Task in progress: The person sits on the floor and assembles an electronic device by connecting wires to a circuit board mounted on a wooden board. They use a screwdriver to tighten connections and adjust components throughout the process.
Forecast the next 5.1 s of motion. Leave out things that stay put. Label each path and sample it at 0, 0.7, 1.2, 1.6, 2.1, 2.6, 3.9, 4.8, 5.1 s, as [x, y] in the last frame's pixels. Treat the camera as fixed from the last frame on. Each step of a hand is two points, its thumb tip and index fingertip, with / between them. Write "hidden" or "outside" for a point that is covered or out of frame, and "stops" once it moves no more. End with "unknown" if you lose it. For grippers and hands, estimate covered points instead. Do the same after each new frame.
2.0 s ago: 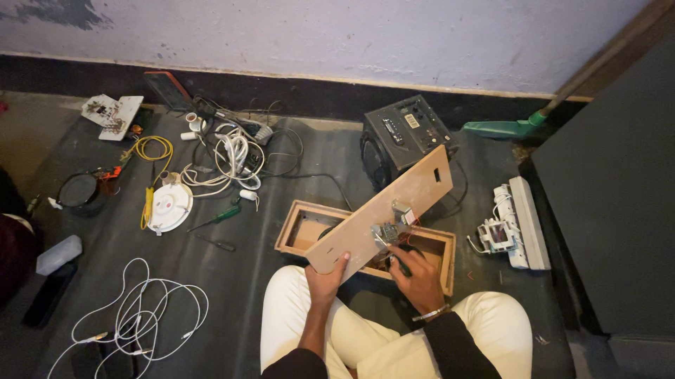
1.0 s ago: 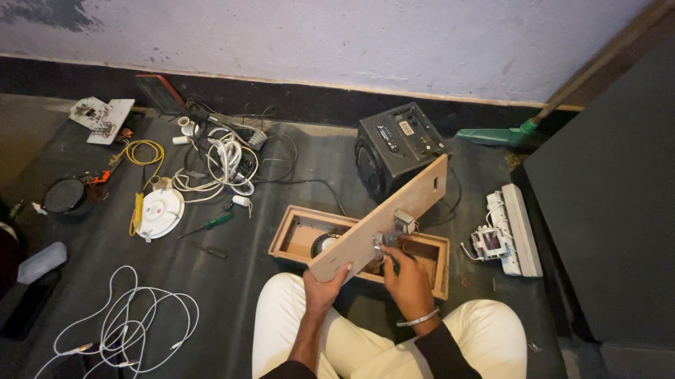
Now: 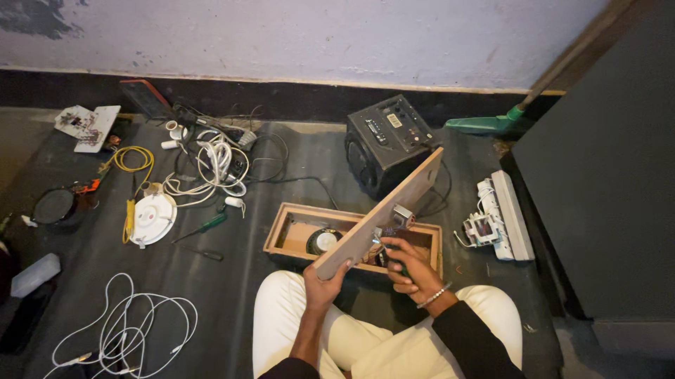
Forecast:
green-handled screwdriver: [393, 256] [387, 245] [381, 240] [396, 252] [389, 243] [380, 239] [384, 244] stops
right hand: [390, 251]/[381, 241] [381, 247]/[380, 238] [384, 260]/[381, 239] [392, 245]/[381, 232] [387, 241]/[382, 239] [384, 249]/[380, 234] [390, 256]/[379, 235] [394, 257]/[392, 238] [389, 239]/[391, 256]

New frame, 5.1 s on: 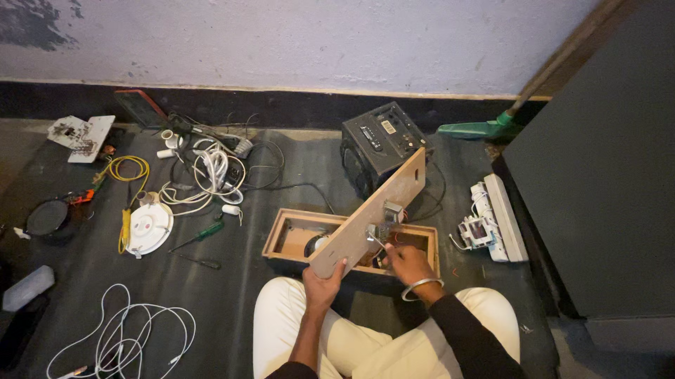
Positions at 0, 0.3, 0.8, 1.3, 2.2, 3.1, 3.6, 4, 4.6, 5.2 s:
green-handled screwdriver: [384, 246] [390, 248] [389, 252] [383, 244] [385, 246] [391, 258] [393, 255] [390, 259] [386, 270] [384, 255]
left hand: [344, 260]/[338, 254] [345, 261]/[340, 253] [345, 262]/[339, 254] [345, 261]/[340, 253] [346, 262]/[340, 254] [355, 246]/[342, 228] [368, 232]/[362, 217] stops
right hand: [385, 244]/[387, 261] [385, 248]/[394, 248] [390, 246]/[382, 262] [390, 258]/[389, 244] [391, 241]/[385, 252] [384, 259]/[389, 249] [389, 258]/[388, 249] [389, 259]/[387, 254] [389, 265]/[377, 276] [387, 263]/[387, 253]

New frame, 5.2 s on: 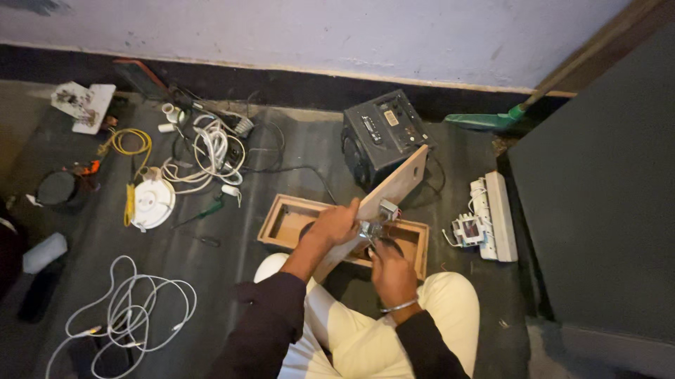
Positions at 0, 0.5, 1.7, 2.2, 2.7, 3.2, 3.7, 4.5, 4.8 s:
green-handled screwdriver: [372, 246] [372, 245] [378, 249] [379, 248] [373, 246] [373, 247] [372, 245] [368, 235] [363, 226]
right hand: [374, 256]/[376, 244] [373, 257]/[378, 246] [374, 252]/[381, 250] [377, 251]/[384, 246] [372, 250]/[376, 243] [370, 250]/[373, 240] [371, 251]/[375, 243] [357, 233]/[364, 226] [355, 231]/[363, 220]

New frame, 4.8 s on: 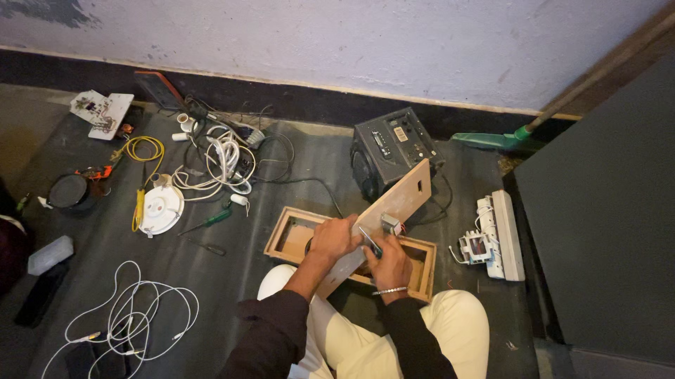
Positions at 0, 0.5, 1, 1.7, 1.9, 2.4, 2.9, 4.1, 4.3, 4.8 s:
green-handled screwdriver: [372, 244] [368, 247] [371, 247] [416, 268] [420, 275] [415, 268] [368, 300] [365, 318] stops
right hand: [365, 249]/[372, 239] [364, 252]/[367, 242] [368, 252]/[371, 242] [404, 268]/[413, 262] [408, 273]/[417, 266] [414, 272]/[416, 263] [369, 302]/[369, 297] [387, 250]/[402, 246] stops

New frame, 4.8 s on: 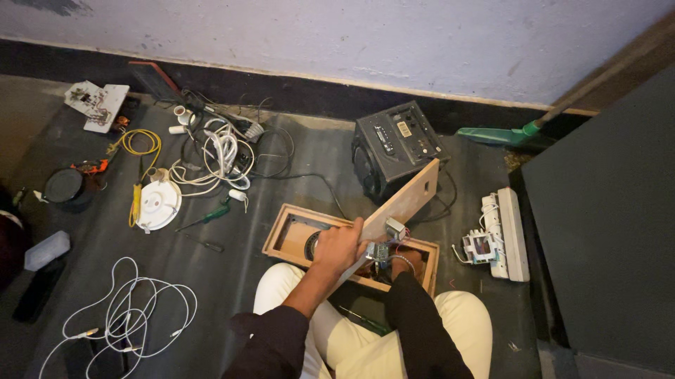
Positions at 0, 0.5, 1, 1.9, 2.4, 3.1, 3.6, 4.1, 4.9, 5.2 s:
right hand: [390, 246]/[404, 244] [391, 245]/[403, 245] [391, 245]/[402, 247] [385, 240]/[397, 240] [381, 243]/[396, 247] [390, 240]/[399, 235] [384, 245]/[395, 240] [405, 260]/[407, 261] [432, 249]/[436, 248] [429, 250]/[429, 246]

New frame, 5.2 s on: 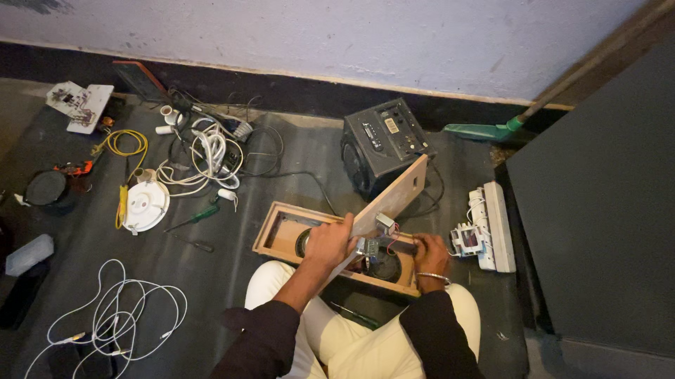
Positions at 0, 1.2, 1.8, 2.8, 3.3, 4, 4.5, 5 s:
open wooden speaker box: [341, 248] [342, 248] [342, 250] [342, 239] stops
left hand: [357, 239]/[345, 225] [359, 237]/[347, 223] [357, 240]/[345, 227] [361, 234]/[351, 219] [359, 236]/[348, 220] [358, 238]/[347, 219] [362, 236]/[359, 217] [359, 235]/[354, 216]
right hand: [418, 242]/[418, 237] [370, 280]/[374, 274] [369, 296]/[368, 295] [368, 284]/[371, 277] [384, 263]/[388, 256] [379, 273]/[380, 264] [364, 273]/[373, 266] [362, 263]/[375, 238]

